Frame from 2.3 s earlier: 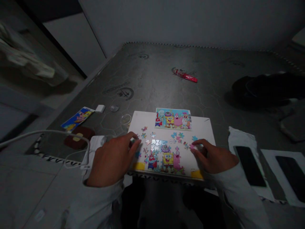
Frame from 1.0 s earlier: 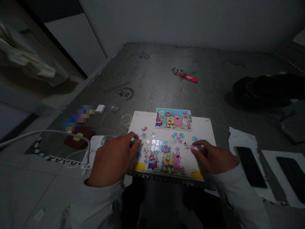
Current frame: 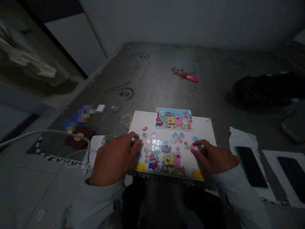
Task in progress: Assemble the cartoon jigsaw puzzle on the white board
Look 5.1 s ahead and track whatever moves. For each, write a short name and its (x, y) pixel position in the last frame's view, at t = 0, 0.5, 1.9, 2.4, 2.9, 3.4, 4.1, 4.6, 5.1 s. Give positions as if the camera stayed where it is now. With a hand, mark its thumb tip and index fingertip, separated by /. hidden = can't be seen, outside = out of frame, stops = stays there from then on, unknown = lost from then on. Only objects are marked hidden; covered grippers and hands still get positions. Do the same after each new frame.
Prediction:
light blue jigsaw piece: hidden hidden hidden hidden (133, 142) (134, 143) (160, 140) (171, 144) (170, 143)
left hand: (139, 142)/(137, 141) (139, 142)/(137, 142) (139, 142)/(138, 141) (133, 140)/(132, 139) (131, 145)/(130, 141) (133, 146)/(131, 144) (156, 139)/(159, 138) (168, 141)/(170, 141) (164, 143)/(165, 141)
right hand: (194, 150)/(195, 145) (194, 150)/(195, 145) (195, 149)/(195, 144) (200, 149)/(200, 143) (215, 152)/(212, 146) (209, 151)/(208, 145) (176, 153)/(173, 142) (180, 150)/(176, 144) (176, 152)/(171, 144)

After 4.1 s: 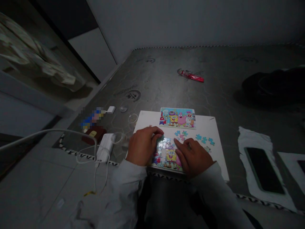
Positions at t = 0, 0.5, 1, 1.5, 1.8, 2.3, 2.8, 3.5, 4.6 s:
light blue jigsaw piece: (163, 136) (173, 141) stops
left hand: (159, 136)/(162, 135) (171, 139)/(173, 139) (167, 140)/(168, 139) (166, 140)/(168, 140) (167, 140)/(168, 139) (154, 133)/(155, 133) (135, 133)/(142, 125) (142, 133)/(140, 131) (143, 131)/(141, 131)
right hand: (178, 150)/(175, 140) (182, 147)/(179, 141) (178, 149)/(173, 141) (179, 147)/(174, 141) (182, 145)/(179, 141) (217, 141)/(216, 140) (217, 142)/(215, 142) (214, 143)/(214, 143) (213, 143)/(212, 144)

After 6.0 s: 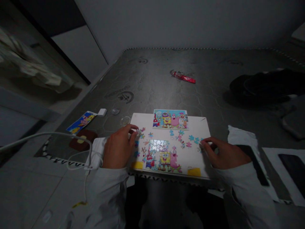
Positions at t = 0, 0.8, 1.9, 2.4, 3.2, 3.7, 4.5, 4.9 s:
left hand: (136, 133)/(137, 130) (137, 133)/(137, 131) (135, 134)/(134, 134) (133, 133)/(135, 129) (141, 137)/(134, 135) (140, 136)/(135, 133) (145, 136)/(139, 130) (140, 134)/(139, 125)

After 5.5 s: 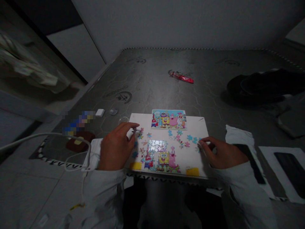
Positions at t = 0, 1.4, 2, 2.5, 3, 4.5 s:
left hand: (134, 134)/(137, 127) (112, 134)/(142, 152) (119, 153)/(155, 160) (133, 130)/(130, 129) (109, 124)/(121, 130) (136, 137)/(144, 140)
right hand: (201, 143)/(201, 144) (200, 144)/(201, 144) (201, 143)/(201, 144) (201, 144)/(200, 144) (198, 144)/(198, 144) (191, 148)/(191, 146)

